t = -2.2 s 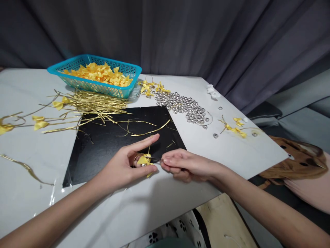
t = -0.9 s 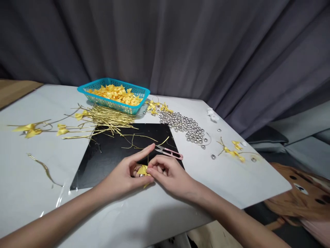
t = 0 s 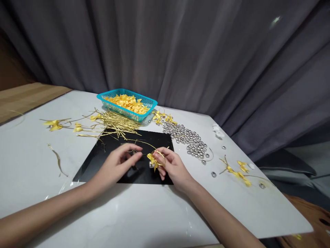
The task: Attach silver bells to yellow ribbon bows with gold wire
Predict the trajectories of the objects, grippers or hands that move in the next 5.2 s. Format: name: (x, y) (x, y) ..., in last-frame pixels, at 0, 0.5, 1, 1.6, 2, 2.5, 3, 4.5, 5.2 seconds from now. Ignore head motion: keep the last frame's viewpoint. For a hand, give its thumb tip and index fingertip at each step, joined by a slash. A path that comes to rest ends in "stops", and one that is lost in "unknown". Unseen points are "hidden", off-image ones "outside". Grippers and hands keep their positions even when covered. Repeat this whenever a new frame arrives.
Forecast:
yellow bow with silver bell and gold loop: (153, 162) (142, 162) (147, 161) (150, 162) (147, 169) (150, 166) (148, 165) (147, 162) (145, 162)
left hand: (144, 153)/(144, 153) (146, 167)/(137, 170) (148, 164)/(145, 160) (146, 163)/(148, 157) (146, 161)/(147, 159) (147, 159)/(146, 159) (147, 160)/(146, 166) (146, 158)/(145, 163) (144, 158)/(143, 162)
right hand: (152, 153)/(153, 156) (143, 163)/(146, 160) (147, 163)/(150, 157) (151, 161)/(154, 158) (151, 162)/(148, 165) (149, 161)/(151, 167) (151, 160)/(157, 166) (150, 159)/(150, 167) (147, 166)/(148, 164)

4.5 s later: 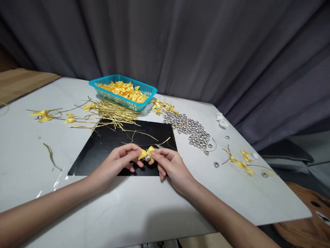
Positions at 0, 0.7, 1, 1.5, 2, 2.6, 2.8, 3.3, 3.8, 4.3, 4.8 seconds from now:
yellow bow with silver bell and gold loop: (147, 154) (144, 155) (146, 156) (146, 159) (144, 161) (142, 168) (139, 171) (139, 163) (145, 154) (146, 153) (144, 158)
left hand: (146, 151)/(145, 155) (144, 151)/(142, 154) (146, 159)/(144, 154) (147, 161)/(144, 157) (146, 156)/(143, 161) (144, 156)/(148, 154) (145, 161)/(150, 161) (146, 152)/(142, 149) (145, 156)/(144, 149) (146, 155)/(144, 156) (144, 151)/(142, 156)
right hand: (151, 152)/(150, 159) (147, 159)/(148, 156) (148, 157)/(148, 159) (147, 157)/(147, 160) (138, 174)/(141, 166) (147, 158)/(148, 159) (147, 159)/(148, 163) (142, 162)/(145, 162) (148, 157)/(151, 160) (140, 161)/(141, 162) (144, 159)/(143, 163)

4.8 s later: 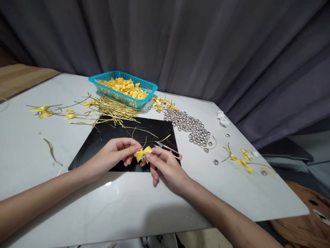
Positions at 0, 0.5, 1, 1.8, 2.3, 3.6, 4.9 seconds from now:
yellow bow with silver bell and gold loop: (143, 154) (146, 153) (146, 157) (145, 157) (144, 158) (145, 147) (164, 99)
left hand: (144, 146)/(142, 152) (146, 154)/(143, 153) (145, 158)/(142, 156) (144, 155)/(143, 155) (144, 153)/(145, 156) (141, 149)/(149, 150) (171, 93)/(172, 95)
right hand: (144, 155)/(143, 159) (141, 160)/(141, 160) (140, 168)/(144, 165) (144, 162)/(145, 165) (148, 153)/(149, 153) (164, 146)/(160, 143) (197, 124)/(192, 128)

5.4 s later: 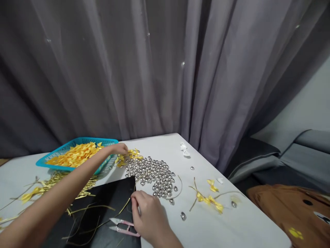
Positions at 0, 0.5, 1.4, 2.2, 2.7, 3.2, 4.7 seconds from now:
yellow bow with silver bell and gold loop: (128, 154) (126, 154) (121, 156) stops
pink thread snips: (125, 227) (125, 227) (125, 227) (125, 227) (125, 227) (125, 227) (134, 209)
plain yellow ribbon bow: outside outside hidden hidden outside outside (84, 151)
thin gold thread: (90, 240) (90, 240) (90, 240) (90, 240) (90, 240) (76, 231) (88, 237)
right hand: (136, 200)/(131, 202) (140, 194)/(134, 197) (147, 184)/(143, 184) (83, 218)/(79, 220) (78, 222)/(75, 225) (62, 238)/(60, 247) (135, 207)/(137, 210)

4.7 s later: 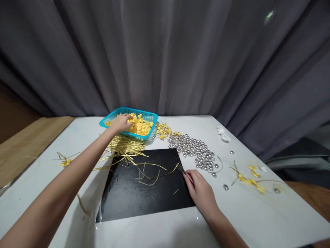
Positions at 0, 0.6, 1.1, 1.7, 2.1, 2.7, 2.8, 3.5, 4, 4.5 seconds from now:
thin gold thread: (151, 184) (151, 184) (152, 183) (146, 182) (152, 182) (155, 181) (154, 181) (158, 175) (161, 172) (160, 171)
left hand: (133, 123)/(132, 118) (138, 172)/(143, 172) (134, 177)/(142, 178) (135, 190)/(141, 180) (136, 190)/(139, 179) (135, 190)/(140, 182) (135, 190)/(140, 183) (160, 168)/(162, 163) (163, 173)/(162, 176) (160, 172)/(161, 172)
right hand: (186, 174)/(185, 176) (190, 173)/(190, 173) (182, 177)/(179, 173) (153, 179)/(152, 183) (162, 185)/(162, 189) (169, 181)/(167, 181) (169, 180)/(167, 182) (163, 172)/(160, 174) stops

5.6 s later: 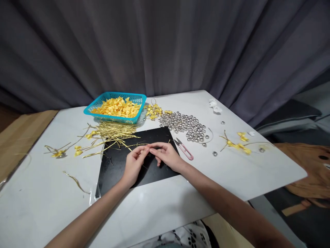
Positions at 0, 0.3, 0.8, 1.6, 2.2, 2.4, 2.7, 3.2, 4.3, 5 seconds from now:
right hand: (149, 149)/(146, 148) (149, 148)/(149, 149) (148, 148)/(150, 149) (150, 148)/(151, 150) (151, 148)/(151, 150) (150, 149)/(151, 151) (153, 149)/(151, 150) (151, 151)/(148, 150) (153, 144)/(154, 146) (159, 140)/(159, 142)

